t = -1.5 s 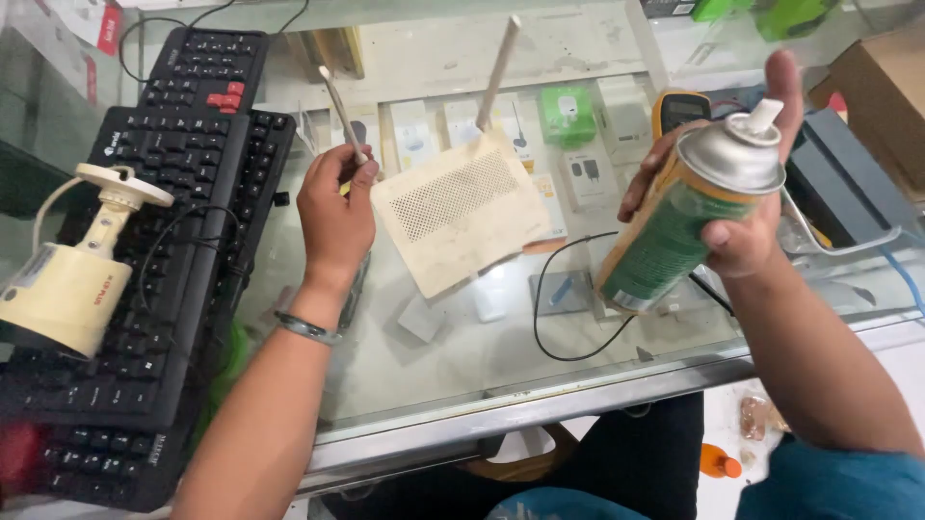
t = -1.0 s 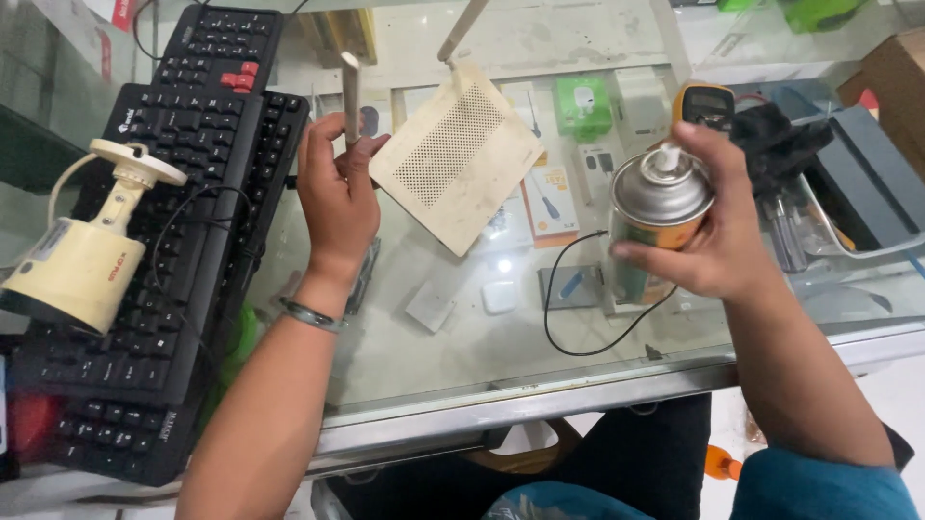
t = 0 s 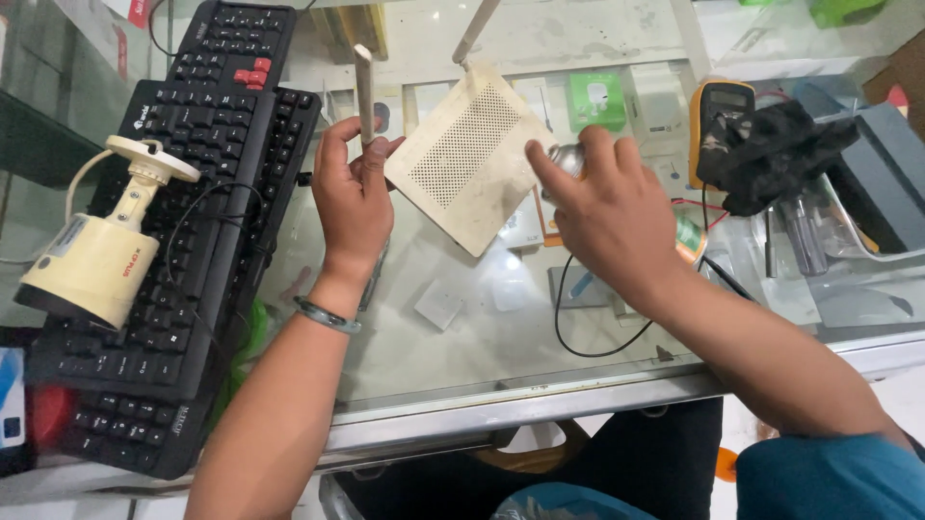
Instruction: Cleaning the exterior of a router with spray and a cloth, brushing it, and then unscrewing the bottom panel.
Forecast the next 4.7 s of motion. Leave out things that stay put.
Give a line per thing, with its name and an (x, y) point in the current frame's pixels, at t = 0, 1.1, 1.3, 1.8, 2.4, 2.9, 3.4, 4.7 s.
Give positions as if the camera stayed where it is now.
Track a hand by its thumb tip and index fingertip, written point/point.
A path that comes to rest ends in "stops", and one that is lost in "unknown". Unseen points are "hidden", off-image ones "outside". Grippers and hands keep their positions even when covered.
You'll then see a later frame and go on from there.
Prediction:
cream router with two antennas: (468, 156) (477, 171) (482, 173) (485, 177) (495, 173) (483, 183) (482, 181) (489, 189)
contact cleaner spray can: (629, 202) (659, 68) (662, 70) (663, 78) stops
black cloth: (778, 156) (778, 156) (778, 156) (765, 157) (650, 242) (635, 227) (631, 220) (629, 216)
left hand: (377, 137)/(373, 125) (384, 141)/(384, 134) (385, 141)/(392, 123) (377, 145)/(398, 162) (392, 160)/(401, 160) (402, 158)/(403, 163) (397, 159)/(399, 167) (405, 166)/(409, 176)
right hand: (596, 190)/(541, 149) (627, 21)/outside (637, 32)/outside (783, 195)/(768, 155) (548, 204)/(536, 179) (547, 186)/(533, 173) (547, 183)/(534, 171) (526, 201)/(509, 182)

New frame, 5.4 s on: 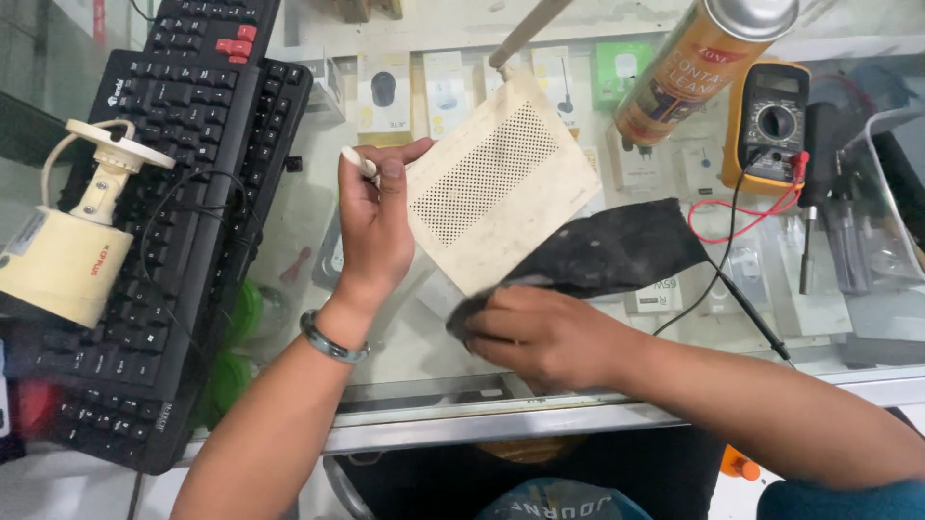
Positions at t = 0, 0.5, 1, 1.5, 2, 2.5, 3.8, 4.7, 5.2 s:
cream router with two antennas: (496, 188) (494, 180) (501, 183) (499, 188) (503, 172) (498, 175) (504, 178) (524, 171) (494, 190)
black cloth: (593, 257) (628, 244) (635, 240) (578, 250) (579, 241) (572, 238) (429, 151) (412, 161) (585, 218)
left hand: (391, 157)/(396, 168) (387, 160)/(389, 168) (389, 166)/(392, 172) (400, 203)/(392, 141) (475, 243)/(408, 128) (463, 217)/(398, 136) (365, 173)/(433, 131) (416, 172)/(435, 126) (422, 173)/(420, 132)
right hand: (489, 355)/(464, 345) (543, 296)/(505, 251) (557, 259)/(537, 216) (558, 222)/(588, 152) (576, 194)/(582, 149) (585, 192)/(616, 172) (433, 182)/(411, 157) (428, 174)/(410, 171) (595, 126)/(587, 119)

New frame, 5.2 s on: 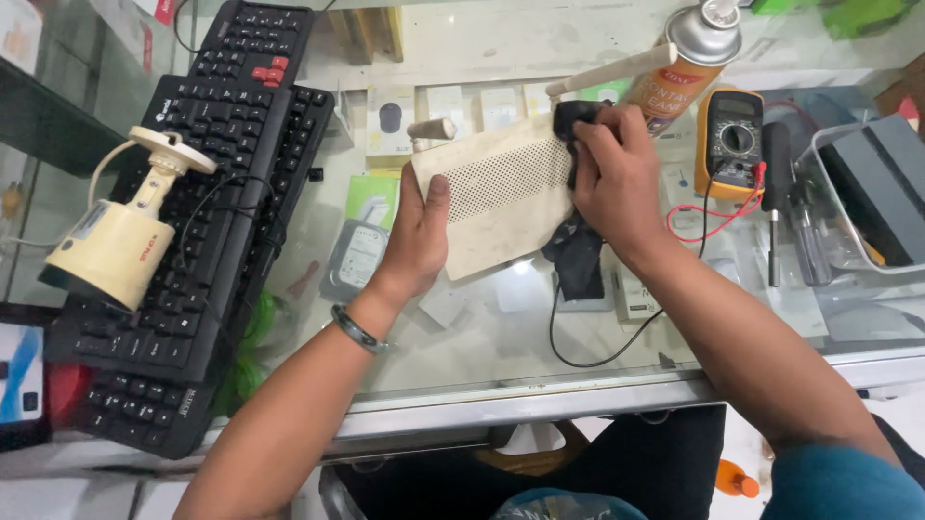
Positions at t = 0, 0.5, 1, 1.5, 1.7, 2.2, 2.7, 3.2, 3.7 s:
cream router with two antennas: (499, 191) (490, 195) (500, 195) (464, 161) (411, 130) (434, 134) (442, 131) (417, 129) (398, 123)
black cloth: (578, 217) (573, 234) (577, 228) (521, 263) (537, 257) (539, 234) (545, 243) (540, 242) (547, 234)
left hand: (437, 173)/(434, 142) (412, 178)/(417, 162) (447, 178)/(430, 147) (382, 157)/(382, 141) (337, 148)/(385, 138) (355, 157)/(419, 152) (343, 154)/(415, 148) (329, 139)/(373, 129) (333, 124)/(334, 115)
right hand: (584, 137)/(577, 131) (580, 172)/(568, 174) (581, 138)/(575, 135) (487, 278)/(472, 287) (530, 236)/(518, 233) (544, 193)/(536, 178) (539, 216)/(532, 197) (531, 219)/(536, 204) (578, 228)/(567, 214)

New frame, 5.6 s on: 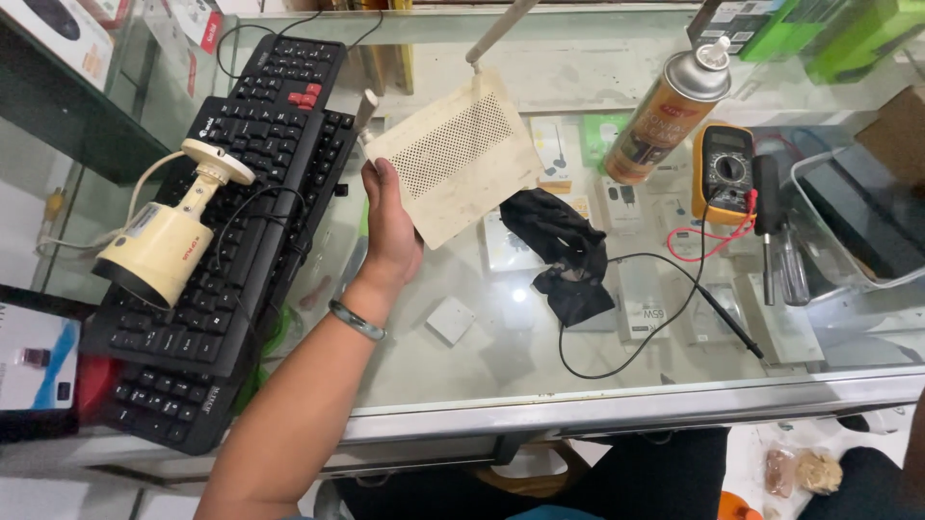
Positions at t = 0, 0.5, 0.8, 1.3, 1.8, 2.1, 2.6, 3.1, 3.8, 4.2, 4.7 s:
cream router with two antennas: (454, 159) (464, 156) (487, 155) (505, 192) (473, 152) (474, 144) (486, 139) (472, 148) (485, 145) (479, 127) (465, 111)
red-tipped wooden paintbrush: hidden hidden hidden (652, 142) (619, 93) (601, 88) (543, 153) (565, 132) (605, 87) (632, 81) (632, 74)
left hand: (376, 161)/(390, 152) (408, 168)/(398, 141) (429, 202)/(417, 169) (469, 210)/(472, 181) (437, 187)/(439, 166) (439, 186)/(437, 162) (421, 189)/(422, 162) (430, 185)/(436, 164) (443, 195)/(451, 181) (434, 191)/(452, 191) (378, 171)/(382, 107)

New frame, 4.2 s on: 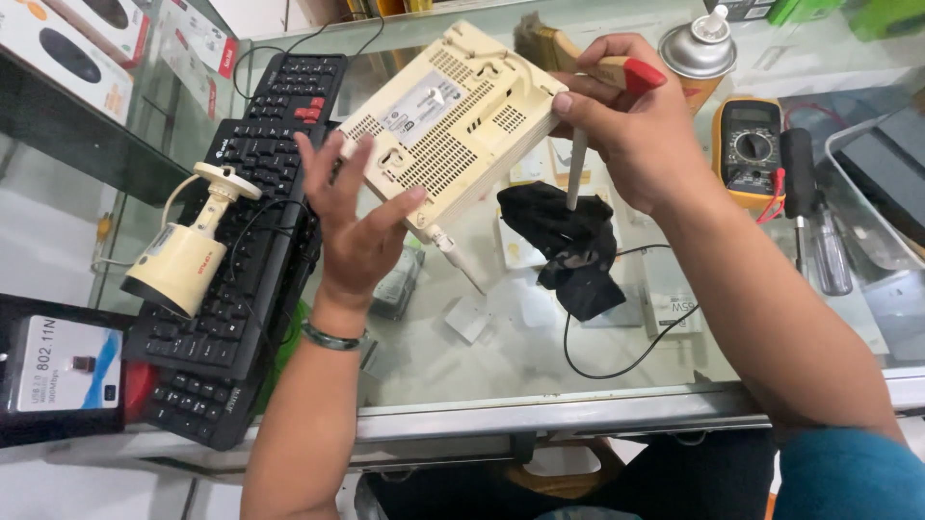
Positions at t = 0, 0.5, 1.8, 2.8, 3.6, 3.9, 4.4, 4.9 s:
cream router with two antennas: (448, 127) (435, 112) (426, 114) (483, 146) (489, 163) (465, 144) (449, 131) (479, 148)
contact cleaner spray can: (691, 69) (691, 69) (691, 69) (691, 69) (691, 69) (691, 69) (691, 69) (665, 100)
red-tipped wooden paintbrush: (600, 65) (575, 61) (481, 240) (490, 275) (561, 137) (542, 144) (494, 190) (494, 190)
left hand: (412, 194)/(426, 193) (356, 178)/(364, 114) (363, 187)/(340, 131) (441, 214)/(435, 162) (441, 215)/(447, 171) (413, 196)/(413, 152) (411, 185)/(401, 143) (440, 200)/(438, 154)
right hand: (560, 101)/(588, 67) (552, 113)/(596, 67) (490, 279)/(486, 262) (493, 328)/(490, 296) (589, 135)/(590, 136) (564, 160)/(555, 141) (588, 137)/(569, 107) (656, 99)/(744, 10)

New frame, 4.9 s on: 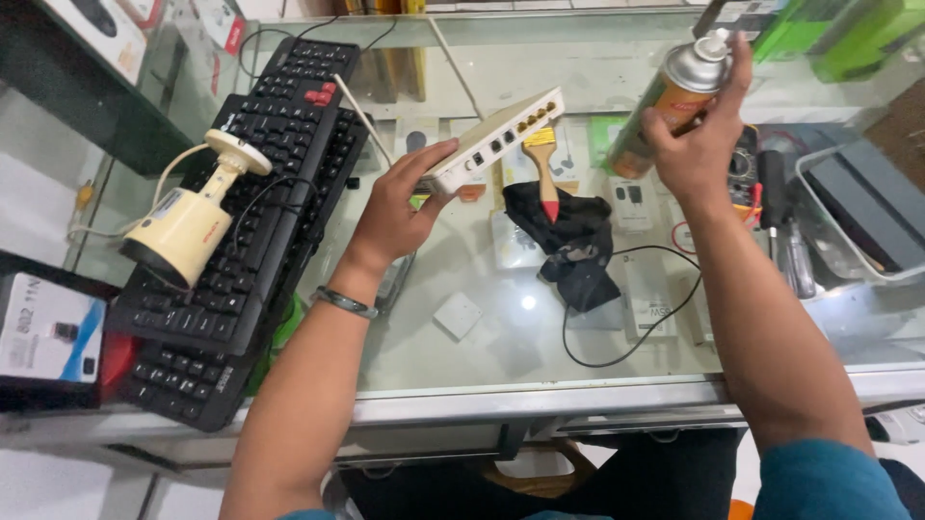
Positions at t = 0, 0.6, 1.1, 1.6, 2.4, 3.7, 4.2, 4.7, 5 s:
cream router with two antennas: (494, 142) (499, 142) (514, 158) (513, 158) (491, 131) (501, 137) (505, 120) (495, 127) (510, 131)
contact cleaner spray can: (671, 108) (573, 239) (545, 253) (599, 214) (676, 123) stops
black cloth: (569, 240) (569, 240) (569, 240) (569, 240) (569, 240) (483, 208) (477, 180) (493, 221) (512, 192)
left hand: (452, 190)/(455, 144) (457, 194)/(459, 148) (463, 206)/(484, 164) (458, 205)/(480, 164) (454, 183)/(452, 139) (458, 199)/(466, 148) (458, 195)/(466, 152) (465, 185)/(456, 140) (475, 192)/(476, 149)
right hand: (655, 112)/(741, 36) (554, 273)/(555, 171) (524, 278)/(510, 196) (566, 219)/(602, 112) (563, 258)/(623, 250) (478, 226)/(462, 223) (462, 206)/(462, 208) (533, 189)/(534, 203) (533, 157)/(527, 160)

